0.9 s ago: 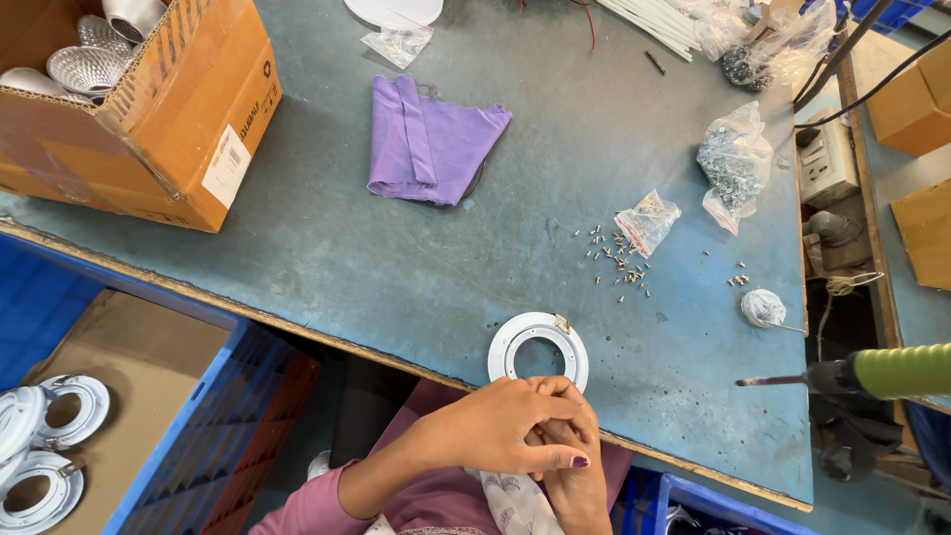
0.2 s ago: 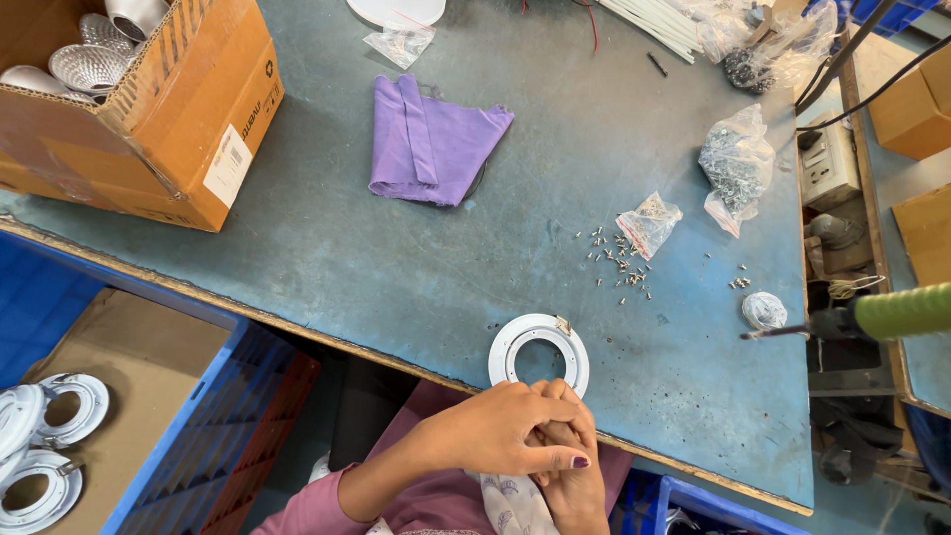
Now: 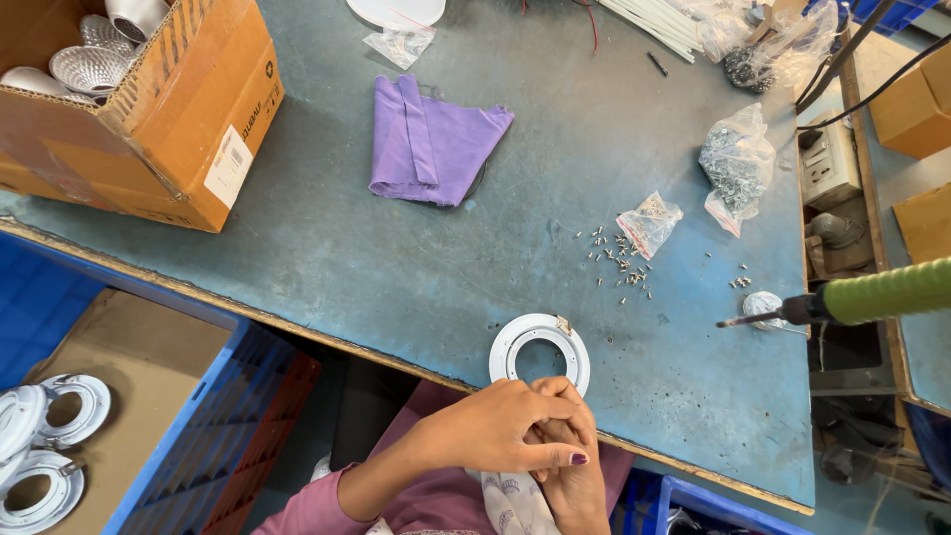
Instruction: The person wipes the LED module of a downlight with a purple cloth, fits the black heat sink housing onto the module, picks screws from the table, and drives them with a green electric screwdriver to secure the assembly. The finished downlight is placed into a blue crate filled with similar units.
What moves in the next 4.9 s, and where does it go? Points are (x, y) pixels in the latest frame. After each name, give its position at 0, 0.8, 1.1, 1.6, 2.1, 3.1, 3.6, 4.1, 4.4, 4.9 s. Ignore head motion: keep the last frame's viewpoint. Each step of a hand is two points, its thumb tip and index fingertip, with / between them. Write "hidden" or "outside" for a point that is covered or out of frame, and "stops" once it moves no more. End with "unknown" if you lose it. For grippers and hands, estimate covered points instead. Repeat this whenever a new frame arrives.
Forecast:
left hand: (578, 466)/(583, 449) (581, 435)/(577, 441) (581, 432)/(579, 425) (580, 425)/(576, 434) (573, 405)/(571, 429) (571, 402)/(582, 409) (575, 399)/(584, 401) (569, 402)/(582, 396) (590, 451)/(590, 378) (561, 517)/(606, 496)
right hand: (542, 407)/(544, 404) (550, 400)/(539, 391) (550, 399)/(545, 392) (551, 404)/(548, 400) (548, 402)/(545, 397) (551, 399)/(546, 396) (553, 396)/(546, 393) (549, 393)/(547, 380) (552, 401)/(555, 349) (562, 476)/(515, 436)

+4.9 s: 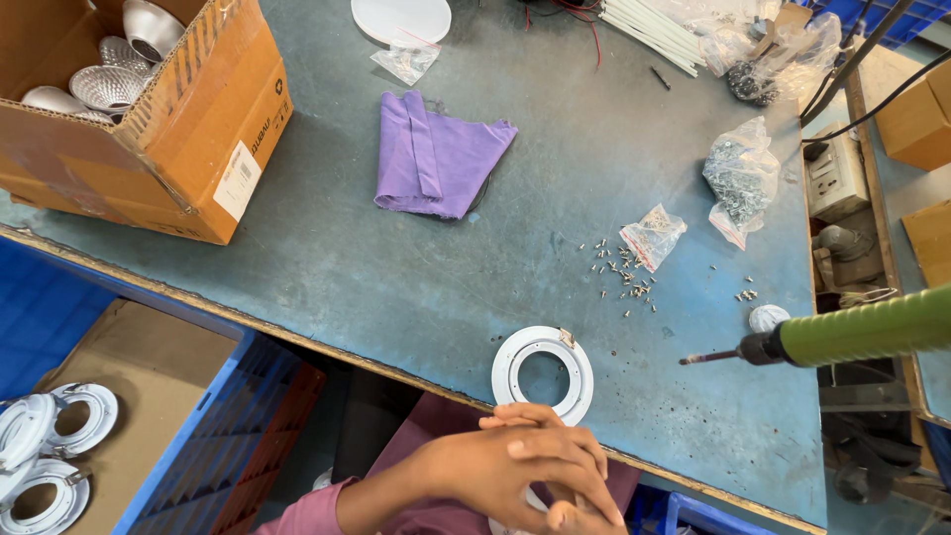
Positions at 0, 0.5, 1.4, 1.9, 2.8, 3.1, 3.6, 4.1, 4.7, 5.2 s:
left hand: outside/(608, 515) (590, 508)/(607, 494) (526, 497)/(554, 487) (511, 527)/(565, 519) (570, 512)/(605, 488) (567, 508)/(607, 480) (589, 489)/(607, 437) (576, 452)/(589, 440) (585, 469)/(596, 457) (583, 453)/(586, 454)
right hand: (562, 494)/(516, 451) (556, 496)/(522, 420) (545, 466)/(513, 405) (493, 461)/(500, 425) (515, 474)/(510, 407) (520, 466)/(516, 406) (544, 448)/(562, 374) (536, 439)/(536, 411) (538, 438)/(534, 419) (539, 427)/(536, 418)

